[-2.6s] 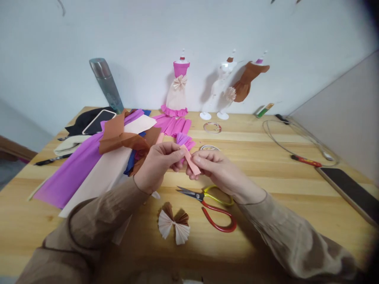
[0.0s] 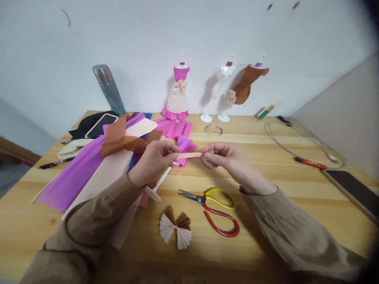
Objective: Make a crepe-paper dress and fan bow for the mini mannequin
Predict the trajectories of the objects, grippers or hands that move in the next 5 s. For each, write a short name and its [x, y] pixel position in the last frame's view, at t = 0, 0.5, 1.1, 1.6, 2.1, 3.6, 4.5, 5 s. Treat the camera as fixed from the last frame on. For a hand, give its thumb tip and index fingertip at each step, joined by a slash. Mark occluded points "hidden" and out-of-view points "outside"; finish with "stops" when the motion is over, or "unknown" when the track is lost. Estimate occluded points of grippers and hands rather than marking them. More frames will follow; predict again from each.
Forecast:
peach crepe-paper strip: [189, 155] [191, 152] [194, 165] [190, 169] [193, 162] [185, 150] [182, 148] [187, 138]
left hand: [180, 157]/[181, 157] [177, 149]/[172, 156] [183, 157]/[180, 159] [190, 166]/[188, 167] [192, 163]/[185, 165] [166, 144]/[159, 152] [168, 139]/[161, 141] [166, 131]/[165, 130]
right hand: [201, 155]/[201, 155] [205, 148]/[215, 162] [199, 158]/[196, 152] [189, 172]/[197, 178] [205, 165]/[206, 167] [202, 155]/[210, 160] [197, 157]/[199, 161] [209, 143]/[212, 149]

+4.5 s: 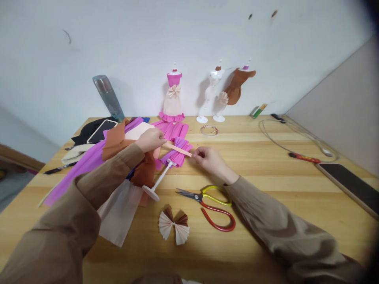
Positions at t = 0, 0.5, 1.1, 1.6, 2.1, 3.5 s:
peach crepe-paper strip: [178, 149] [182, 139] [211, 178] [195, 172] [189, 182] [192, 178]
mini mannequin in purple and magenta pleated dress: [176, 153] [176, 153] [176, 151] [175, 153] [176, 153] [182, 146]
left hand: [165, 141]/[159, 143] [162, 134]/[161, 133] [175, 148]/[169, 152] [173, 150]/[170, 155] [171, 148]/[168, 152] [182, 144]/[176, 149]
right hand: [193, 157]/[195, 160] [202, 143]/[205, 149] [193, 158]/[209, 166] [193, 170]/[197, 175] [189, 160]/[190, 166] [187, 148]/[191, 158]

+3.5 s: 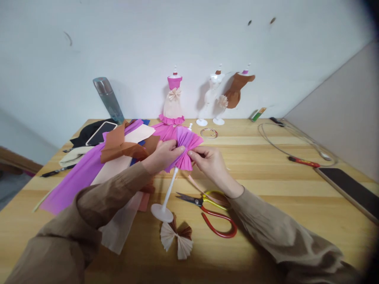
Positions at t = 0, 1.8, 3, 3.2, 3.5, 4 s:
peach crepe-paper strip: [192, 183] [217, 184] [210, 170] [209, 157] [205, 159] [207, 164]
mini mannequin in purple and magenta pleated dress: [182, 150] [177, 157] hidden hidden [181, 165] [180, 160]
left hand: [183, 148]/[177, 153] [179, 166]/[184, 155] unknown
right hand: [188, 152]/[192, 162] [213, 164]/[205, 167] [207, 153]/[203, 148] [216, 148]/[211, 140] [214, 153]/[210, 145] [229, 159]/[225, 151]

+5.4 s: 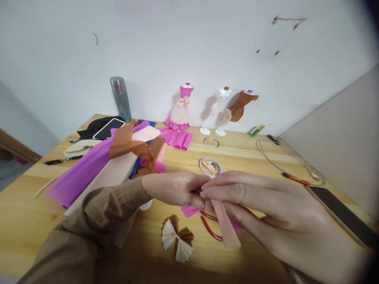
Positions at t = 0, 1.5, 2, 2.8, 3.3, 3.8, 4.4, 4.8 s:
peach crepe-paper strip: [223, 217] [201, 175] [196, 164] [188, 164] [193, 176] [201, 151] [207, 188] [203, 193]
mini mannequin in purple and magenta pleated dress: [195, 205] [200, 173] [196, 162] [189, 157] [194, 168] [197, 190] [198, 207] [195, 208]
left hand: [207, 205]/[207, 202] [200, 190]/[209, 175] [197, 175]/[204, 160] [186, 172]/[200, 161] [186, 161]/[195, 151] unknown
right hand: [222, 198]/[202, 202] [207, 151]/[205, 161] [207, 152]/[212, 158] [210, 158]/[200, 151] [205, 151]/[205, 154] [215, 148]/[209, 154] [203, 188]/[196, 179] [203, 189]/[198, 184]

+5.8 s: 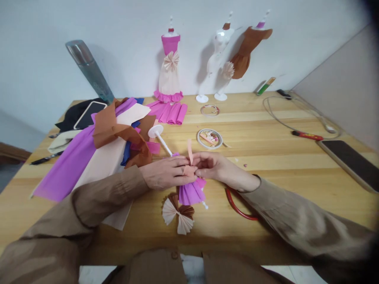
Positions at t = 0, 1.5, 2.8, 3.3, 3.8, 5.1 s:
peach crepe-paper strip: [189, 167] [192, 163] [193, 175] [193, 175] [191, 181] [197, 176]
left hand: [182, 180]/[194, 181] [188, 174]/[200, 160] [187, 176]/[186, 182] [184, 177]/[184, 181] stops
right hand: [194, 174]/[189, 165] [192, 173]/[196, 171] [191, 174]/[196, 174] [192, 173]/[197, 174] [193, 173]/[197, 176] [195, 173]/[194, 177]

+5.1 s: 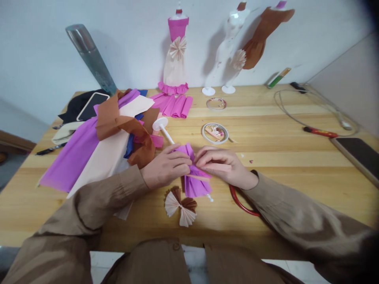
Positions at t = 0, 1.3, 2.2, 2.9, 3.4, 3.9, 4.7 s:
peach crepe-paper strip: [201, 170] [198, 174] [199, 168] [203, 164] [207, 161] [208, 161] [205, 159]
right hand: [199, 167]/[198, 170] [195, 167]/[193, 167] [197, 167]/[203, 166] [195, 165]/[201, 170] [197, 164]/[202, 167] [198, 164]/[203, 166] [199, 160]/[199, 158]

